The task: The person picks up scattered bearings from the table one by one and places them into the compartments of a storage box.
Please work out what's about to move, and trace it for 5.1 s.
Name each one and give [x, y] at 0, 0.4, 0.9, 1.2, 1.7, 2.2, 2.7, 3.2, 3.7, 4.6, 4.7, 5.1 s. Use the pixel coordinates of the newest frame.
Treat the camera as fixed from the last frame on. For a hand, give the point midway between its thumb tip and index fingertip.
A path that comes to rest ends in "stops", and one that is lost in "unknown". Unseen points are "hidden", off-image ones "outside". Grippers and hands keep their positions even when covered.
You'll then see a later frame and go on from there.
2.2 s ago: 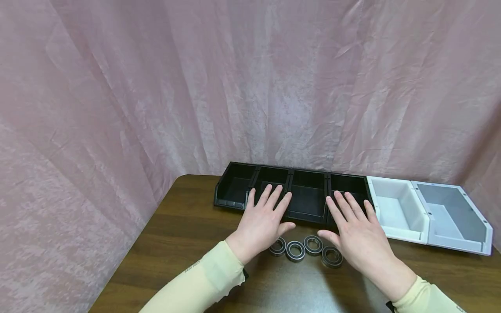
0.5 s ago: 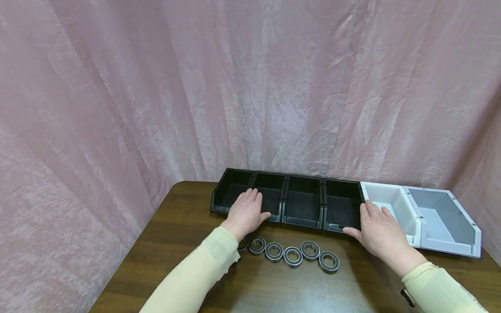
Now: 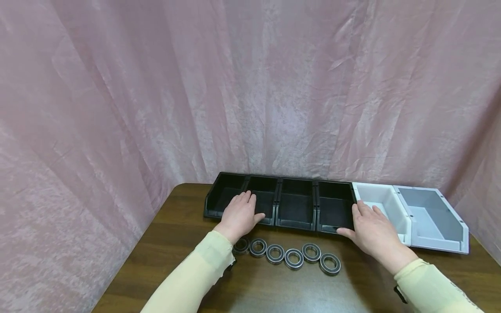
row of joined black, white and grey storage bins: [320, 207] [309, 207] [301, 208] [297, 209] [293, 210] [288, 212] [288, 212] [286, 212] [281, 210] stops
left hand: [257, 205] [246, 206] [238, 208] [236, 207] [232, 205] [241, 206] [250, 212] [249, 210] [242, 208] [239, 209] stops
right hand: [343, 218] [332, 218] [323, 219] [320, 219] [316, 221] [311, 223] [315, 224] [344, 217] [340, 220] stops

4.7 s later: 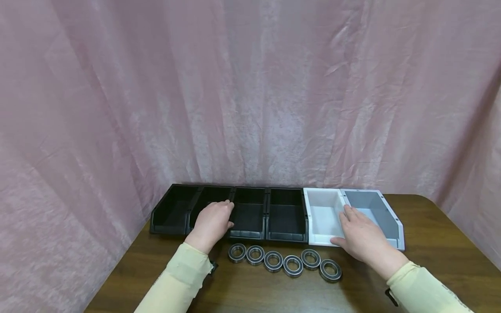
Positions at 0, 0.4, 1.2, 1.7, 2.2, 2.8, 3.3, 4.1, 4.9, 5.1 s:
right hand: [333, 226] [334, 227] [327, 239] [325, 260] [323, 270] stops

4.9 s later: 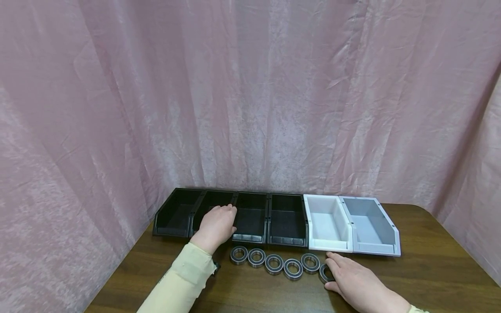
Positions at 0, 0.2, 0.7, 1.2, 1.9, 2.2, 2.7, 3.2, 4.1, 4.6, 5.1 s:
steel ring bearing: [328, 274] [329, 273] [329, 274] [337, 263] [355, 246] [360, 240] [365, 234] [368, 230] [370, 224] stops
right hand: [322, 273] [322, 274] [324, 276] [331, 263] [349, 246] [355, 242] [361, 237] [361, 233] [368, 227] stops

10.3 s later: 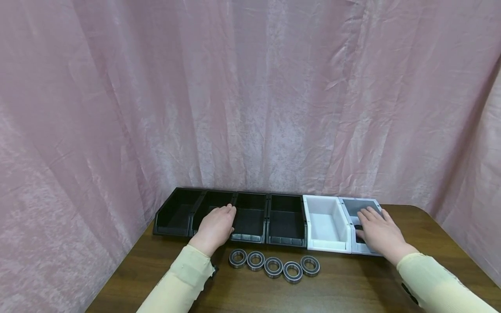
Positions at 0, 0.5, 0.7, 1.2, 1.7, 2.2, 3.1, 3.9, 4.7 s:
right hand: [355, 223] [358, 222] [361, 224] [358, 230] [349, 236] [339, 240] [321, 257] [310, 272] [309, 279]

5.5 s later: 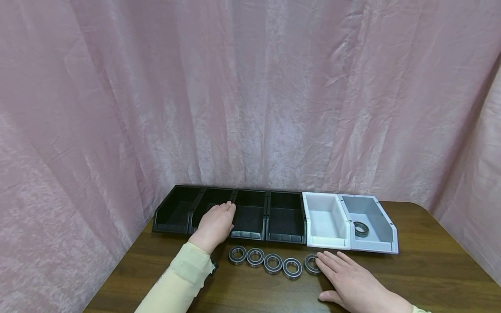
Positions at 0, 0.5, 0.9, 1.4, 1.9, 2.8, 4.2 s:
steel ring bearing: [314, 264] [317, 267] [317, 267] [317, 267] [317, 269] [317, 270] [320, 274]
right hand: [312, 279] [315, 276] [312, 272] [311, 270] [310, 270] [311, 268] [316, 274]

